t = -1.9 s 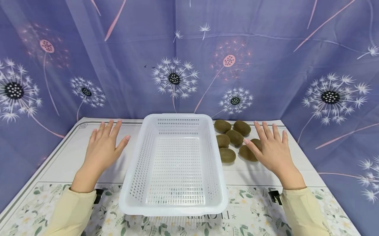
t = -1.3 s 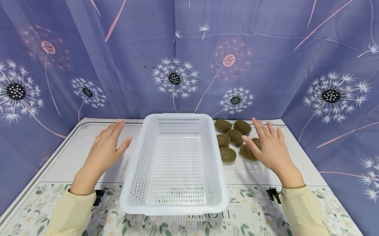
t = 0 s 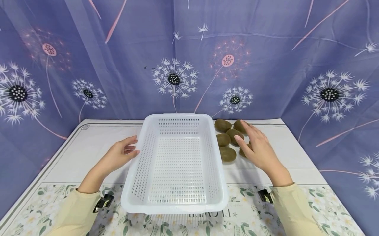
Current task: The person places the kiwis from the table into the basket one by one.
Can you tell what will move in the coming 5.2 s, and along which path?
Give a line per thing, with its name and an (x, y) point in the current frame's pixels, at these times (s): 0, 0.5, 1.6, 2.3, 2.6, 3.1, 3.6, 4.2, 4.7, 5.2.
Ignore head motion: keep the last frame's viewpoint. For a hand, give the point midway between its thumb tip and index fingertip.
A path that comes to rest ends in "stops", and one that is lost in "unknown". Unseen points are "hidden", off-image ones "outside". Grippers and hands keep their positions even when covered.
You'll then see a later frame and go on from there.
brown kiwi: (227, 154) (227, 154) (227, 154) (227, 154) (226, 151) (233, 141) (226, 126) (197, 113) (168, 128) (155, 162)
right hand: (241, 129) (239, 131) (224, 151) (225, 154) (228, 152) (234, 141) (227, 127) (199, 114) (168, 128) (156, 163)

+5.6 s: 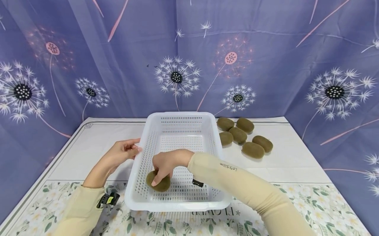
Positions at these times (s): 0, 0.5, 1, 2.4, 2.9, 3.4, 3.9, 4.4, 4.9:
brown kiwi: (158, 181) (159, 187) (161, 189) (158, 191) stops
right hand: (159, 182) (158, 184) (161, 187) (196, 130) (237, 133) (251, 142) (251, 146) (249, 151) (248, 149)

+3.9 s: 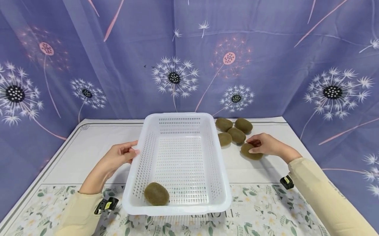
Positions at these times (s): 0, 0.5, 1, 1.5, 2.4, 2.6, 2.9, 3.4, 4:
brown kiwi: (252, 151) (251, 153) (248, 150) (240, 144) (215, 122) (203, 120) (188, 120) (167, 130) (159, 154)
right hand: (250, 147) (248, 151) (246, 149) (240, 141) (214, 120) (203, 118) (188, 118) (168, 128) (160, 155)

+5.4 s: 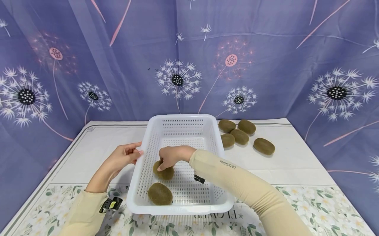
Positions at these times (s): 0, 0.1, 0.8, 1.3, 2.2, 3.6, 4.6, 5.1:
brown kiwi: (264, 146) (264, 146) (264, 146) (264, 146) (264, 146) (263, 146) (261, 139) (251, 125)
right hand: (164, 169) (164, 168) (163, 158) (169, 140) (230, 123) (263, 141) (262, 137) (253, 122)

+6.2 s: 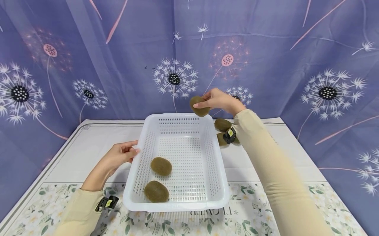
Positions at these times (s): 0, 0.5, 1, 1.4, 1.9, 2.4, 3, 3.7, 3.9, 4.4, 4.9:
brown kiwi: (200, 106) (180, 114) (167, 129) (165, 140) (168, 147) stops
right hand: (198, 106) (179, 114) (168, 130) (165, 141) (167, 146) (167, 145) (169, 138) (183, 110) (194, 107) (221, 113) (236, 124)

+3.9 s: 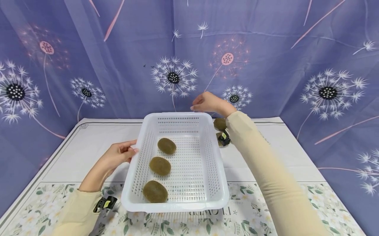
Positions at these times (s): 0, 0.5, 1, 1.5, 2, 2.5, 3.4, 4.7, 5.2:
brown kiwi: (234, 135) (234, 135) (234, 135) (234, 135) (233, 135) (234, 134) (230, 123) (188, 106) (180, 121)
right hand: (194, 107) (220, 113) (236, 123) (236, 130) (235, 132) (235, 131) (233, 122) (188, 104) (181, 121)

